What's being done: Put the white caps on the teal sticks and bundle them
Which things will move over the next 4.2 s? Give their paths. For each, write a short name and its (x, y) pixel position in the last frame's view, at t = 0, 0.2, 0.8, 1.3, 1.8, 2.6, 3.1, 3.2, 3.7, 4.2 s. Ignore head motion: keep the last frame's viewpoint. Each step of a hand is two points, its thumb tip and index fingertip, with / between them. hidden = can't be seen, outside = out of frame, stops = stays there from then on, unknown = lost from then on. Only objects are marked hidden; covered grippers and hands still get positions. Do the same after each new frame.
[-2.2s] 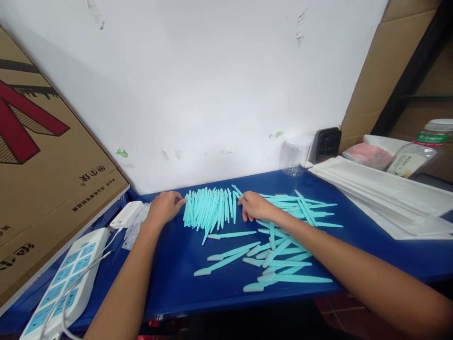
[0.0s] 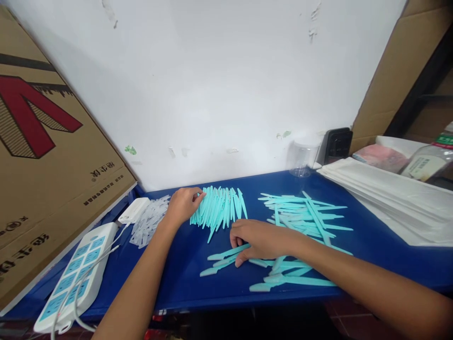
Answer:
small bunch of teal sticks: (232, 255) (232, 257) (228, 214) (235, 196) (234, 197) (237, 205) (235, 203) (235, 203) (238, 213) (238, 215)
left hand: (205, 194)/(203, 197) (205, 194)/(204, 196) (208, 186)/(212, 197) (219, 193)/(222, 194) (222, 197)/(228, 195) (227, 200)/(231, 199) (224, 194)/(227, 194) (224, 193)/(228, 193) (227, 192)/(228, 187) (229, 192)/(229, 187)
right hand: (236, 266)/(240, 252) (234, 263)/(243, 254) (236, 218)/(243, 220) (240, 200)/(245, 203) (238, 201)/(236, 202) (237, 201)/(244, 215) (237, 205)/(245, 218) (237, 205)/(245, 219) (232, 216)/(240, 226) (232, 219)/(238, 229)

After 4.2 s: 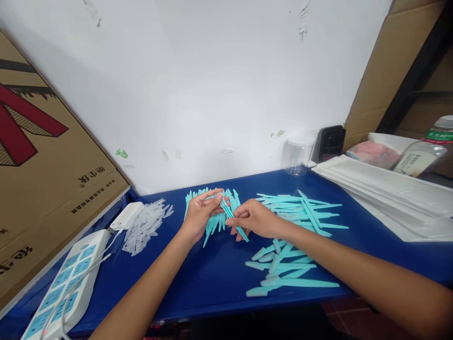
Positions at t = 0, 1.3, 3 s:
small bunch of teal sticks: (233, 218) (240, 201) (237, 210)
left hand: (223, 196)/(224, 190) (178, 191)/(178, 190) (172, 200)/(168, 199)
right hand: (226, 223)/(233, 233) (234, 204)/(238, 213) (235, 206)/(238, 204)

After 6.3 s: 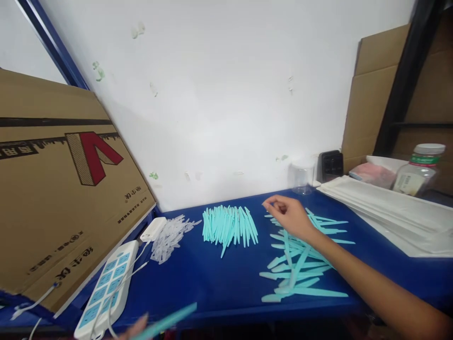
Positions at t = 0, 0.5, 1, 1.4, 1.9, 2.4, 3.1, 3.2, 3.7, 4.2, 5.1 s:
teal plastic stick: hidden (235, 202) (236, 208) (249, 207) (251, 218) (251, 219) hidden hidden hidden hidden hidden
loose pile of capped teal sticks: (298, 267) (298, 267) (298, 267) (298, 267) (298, 267) (298, 267) (296, 239) (296, 235) (302, 224) stops
handful of teal sticks: hidden hidden hidden hidden hidden hidden (264, 239) (263, 237) (250, 212) (246, 216) (247, 215)
right hand: (265, 206)/(265, 210) (248, 204)/(246, 211) (248, 209)/(248, 216) (258, 206)/(262, 214) (252, 219)/(265, 229) (301, 300)/(273, 257) (270, 248)/(273, 243) (266, 243)/(269, 242) (262, 222)/(263, 221) (257, 223)/(253, 221) (255, 216)/(248, 215)

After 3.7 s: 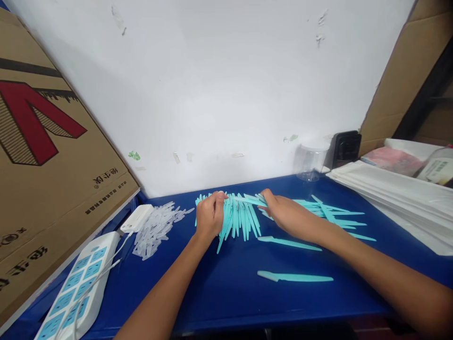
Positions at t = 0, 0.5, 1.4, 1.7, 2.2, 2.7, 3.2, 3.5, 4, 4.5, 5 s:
handful of teal sticks: (253, 201) (248, 207) (250, 205) (250, 209) (249, 209) (251, 214) (252, 215) (252, 215) (252, 217) stops
capped teal stick: hidden hidden hidden hidden (273, 197) (269, 202) (267, 198) (265, 204) (262, 214) (264, 219) (265, 217)
left hand: (222, 195)/(229, 201) (235, 200)/(236, 220) (226, 192)/(232, 206) (230, 192)/(238, 198) (228, 190)/(230, 192) (236, 194)/(236, 196) (233, 193)/(236, 197) (235, 195)/(238, 196) (236, 195)/(239, 196) (242, 196)/(244, 197) (243, 198)/(248, 199)
right hand: (267, 214)/(269, 212) (261, 214)/(256, 213) (260, 207)/(250, 205) (266, 214)/(247, 203) (270, 203)/(262, 198) (258, 201)/(259, 201) (255, 201)/(266, 208) (254, 204)/(264, 209) (248, 215)/(251, 217) (247, 230)/(262, 234) (248, 227)/(260, 232)

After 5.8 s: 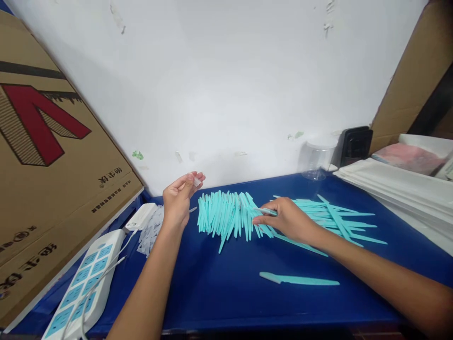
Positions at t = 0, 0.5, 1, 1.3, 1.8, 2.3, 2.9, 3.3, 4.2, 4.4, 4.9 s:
handful of teal sticks: (258, 215) (258, 214) (264, 217) (269, 219) (246, 209) (224, 211) (223, 211) hidden hidden hidden hidden
capped teal stick: (270, 212) (273, 209) (278, 209) (282, 208) (276, 205) (274, 204) (271, 205) (266, 212) (257, 205) (259, 208) (264, 214)
capped teal stick: (299, 280) (299, 280) (299, 280) (299, 280) (299, 280) (299, 280) (299, 280) (299, 280) (299, 280) (294, 285) (271, 205)
bunch of translucent white caps: (196, 180) (163, 213) (163, 218) hidden hidden hidden hidden hidden hidden hidden hidden
left hand: (194, 175)/(197, 174) (168, 213)/(163, 213) (231, 198)/(241, 194) (260, 198)/(268, 195) (246, 189)/(246, 189) (230, 195)/(222, 196) (246, 198)/(246, 197) (259, 202)/(262, 203) (232, 190)/(233, 190) (234, 191)/(235, 191) (244, 198)/(245, 197)

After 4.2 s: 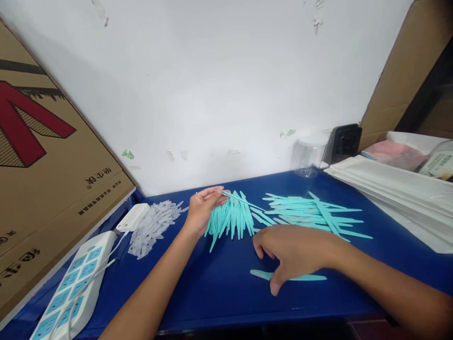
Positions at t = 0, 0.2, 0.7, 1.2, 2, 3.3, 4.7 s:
capped teal stick: (248, 204) (250, 207) (254, 213) (246, 207) (247, 207) (247, 222) (245, 226)
capped teal stick: (288, 277) (283, 282) (262, 203) (253, 208) (249, 209) (249, 222) (247, 226)
left hand: (223, 189)/(225, 189) (225, 190)/(226, 190) (235, 197)/(237, 196) (237, 198)/(237, 195) (241, 202)/(239, 192) (232, 196)/(237, 194) (234, 198)/(237, 191)
right hand: (272, 294)/(267, 263) (274, 294)/(279, 282) (252, 196)/(254, 209) (245, 208)/(254, 222) (245, 212)/(254, 224) (243, 224)/(244, 242) (239, 231)/(246, 243)

